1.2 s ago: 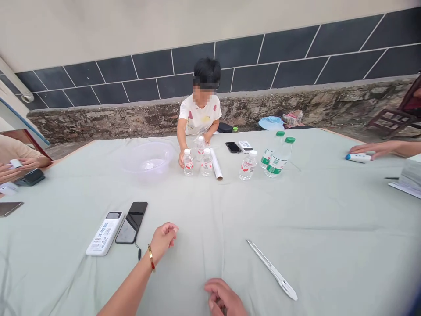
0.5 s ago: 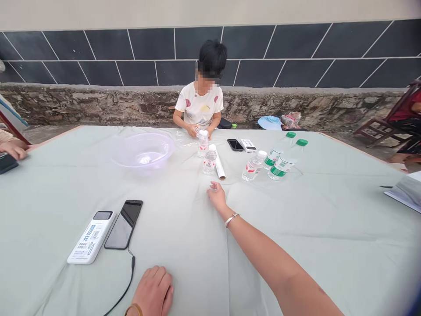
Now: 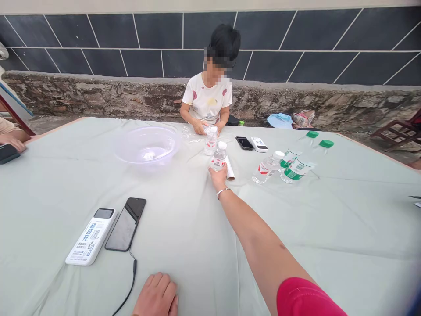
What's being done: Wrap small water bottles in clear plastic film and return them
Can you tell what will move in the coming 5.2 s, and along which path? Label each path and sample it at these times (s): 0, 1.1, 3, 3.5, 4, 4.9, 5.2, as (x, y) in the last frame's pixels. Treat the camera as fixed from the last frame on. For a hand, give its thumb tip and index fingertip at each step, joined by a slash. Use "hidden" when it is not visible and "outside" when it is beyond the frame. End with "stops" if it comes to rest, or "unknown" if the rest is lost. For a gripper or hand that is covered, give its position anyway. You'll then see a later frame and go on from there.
small red-label water bottle: (219, 158) (220, 169) (220, 161) stops
small red-label water bottle: (210, 141) (210, 141) (200, 172) (210, 298) outside outside outside
white utility knife: (295, 301) (295, 301) (295, 301) (295, 301) (295, 301) (245, 285) outside
clear plastic film sheet: hidden hidden (200, 174) (206, 268) (207, 282) (209, 288) (209, 289)
left hand: (170, 290)/(170, 298) (172, 285)/(172, 288) (170, 285)/(171, 294) (171, 277)/(172, 282) (203, 285)/(194, 275) (206, 290)/(198, 282) (208, 291)/(199, 283)
right hand: (210, 167)/(222, 161) (212, 178)/(221, 174) (194, 184)/(201, 177) (203, 287)/(204, 276) (243, 287)/(241, 274) (249, 286)/(240, 274) outside

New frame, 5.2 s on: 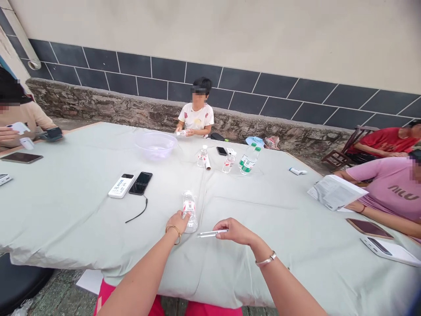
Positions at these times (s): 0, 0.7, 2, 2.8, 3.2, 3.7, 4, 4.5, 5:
small red-label water bottle: (189, 212) (189, 212) (189, 212) (178, 212) (174, 208) stops
white utility knife: (214, 233) (227, 215) stops
clear plastic film sheet: (189, 215) (189, 215) (190, 216) (187, 220) (181, 218) (183, 218) (185, 217) (184, 214) (185, 214)
left hand: (189, 211)/(184, 216) (188, 211)/(183, 215) (190, 212)/(183, 218) (173, 205)/(170, 201) (177, 206)/(168, 200) (171, 204)/(167, 202) (165, 206)/(165, 210) (167, 205)/(164, 212) (165, 203)/(162, 210)
right hand: (216, 234)/(214, 234) (194, 209)/(195, 217) (197, 221)/(197, 230) (204, 227)/(204, 234) (194, 220)/(187, 214) (194, 210)/(196, 201) (198, 209)/(199, 202) (173, 209)/(177, 203) (168, 207)/(173, 207)

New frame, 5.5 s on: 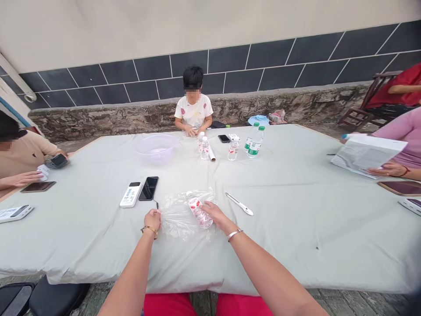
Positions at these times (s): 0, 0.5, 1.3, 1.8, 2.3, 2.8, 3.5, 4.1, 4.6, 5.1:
small red-label water bottle: (200, 212) (205, 212) (213, 189) (213, 188) (213, 188) (214, 192) (207, 161) (204, 147) stops
small red-label water bottle: (200, 133) (200, 133) (200, 133) (200, 133) (200, 133) (200, 133) (200, 133) (200, 133) (192, 128) (188, 130)
clear plastic film sheet: (182, 216) (187, 218) (184, 210) (181, 212) (188, 214) (178, 213) (184, 218) (170, 167) (160, 151) (160, 151)
clear plastic film sheet: hidden hidden hidden (193, 148) (193, 148) (193, 148) (193, 148) (193, 148) (193, 149) (195, 162)
left hand: (160, 211)/(161, 210) (170, 223)/(171, 219) (163, 223)/(161, 225) (182, 195)/(177, 198) (193, 204)/(187, 211) (174, 205)/(172, 196) (183, 200)/(184, 198) (172, 159)/(171, 156) (166, 159)/(161, 153) (184, 203)/(186, 204)
right hand: (199, 205)/(203, 202) (204, 208)/(203, 207) (210, 198)/(218, 186) (185, 232)/(180, 227) (191, 208)/(191, 206) (211, 202)/(217, 193) unknown

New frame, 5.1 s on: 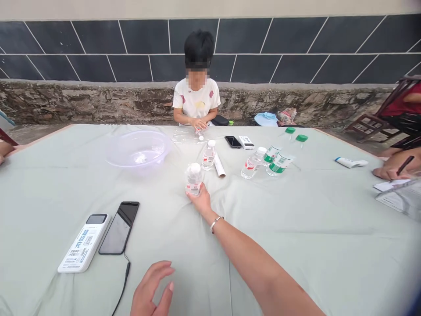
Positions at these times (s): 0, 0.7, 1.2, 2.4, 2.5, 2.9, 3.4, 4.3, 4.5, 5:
small red-label water bottle: (193, 180) outside (194, 276) (191, 287) (191, 288) (188, 282) (182, 283) (168, 278) (150, 286) (157, 290)
white utility knife: (273, 282) (273, 282) (254, 265) (257, 275) stops
clear plastic film sheet: (193, 183) outside (194, 279) (192, 293) (193, 293) (198, 291) (201, 311) (188, 305) (181, 300) (189, 295)
left hand: (172, 279)/(174, 273) (187, 285)/(198, 287) (198, 276)/(180, 250) (185, 267)/(176, 251) (184, 268)/(176, 253) (178, 268)/(171, 252) (169, 268)/(166, 248) (167, 274)/(155, 256) (136, 270)/(140, 264) (140, 263)/(144, 277)
right hand: (187, 192)/(193, 185) (200, 297)/outside (247, 259)/(247, 258) (202, 268)/(206, 260) (197, 268)/(199, 267) (214, 274)/(211, 268) outside (199, 286)/(202, 256) (210, 276)/(206, 251) (146, 288)/(162, 257)

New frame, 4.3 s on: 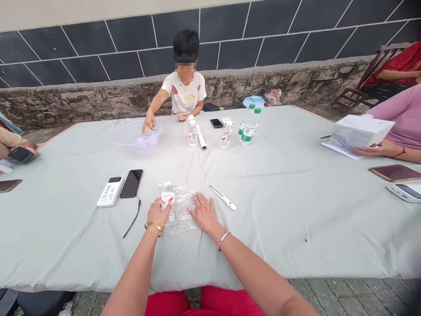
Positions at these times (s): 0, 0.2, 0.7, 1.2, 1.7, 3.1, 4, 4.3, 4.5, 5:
small red-label water bottle: (168, 201) (157, 207) (162, 205) (167, 205) (171, 205) (198, 172) stops
clear plastic film sheet: (180, 211) (176, 210) (181, 206) (182, 204) (189, 199) (156, 239) (169, 220) (176, 223) (174, 212) (173, 211)
left hand: (168, 203)/(160, 198) (148, 203)/(151, 203) (150, 199)/(154, 207) (156, 199)/(157, 207) (160, 192)/(160, 202) (163, 216)/(164, 217) (149, 215)/(153, 200) (169, 230)/(167, 201) (168, 219)/(167, 222) (172, 197)/(175, 204)
right hand: (188, 208)/(191, 195) (195, 203)/(194, 192) (155, 207)/(164, 197) (161, 209)/(172, 190) (167, 217)/(177, 189) (161, 247)/(146, 211) (195, 222)/(181, 216) (194, 212)/(184, 216) (193, 202)/(188, 201) (172, 218)/(172, 214)

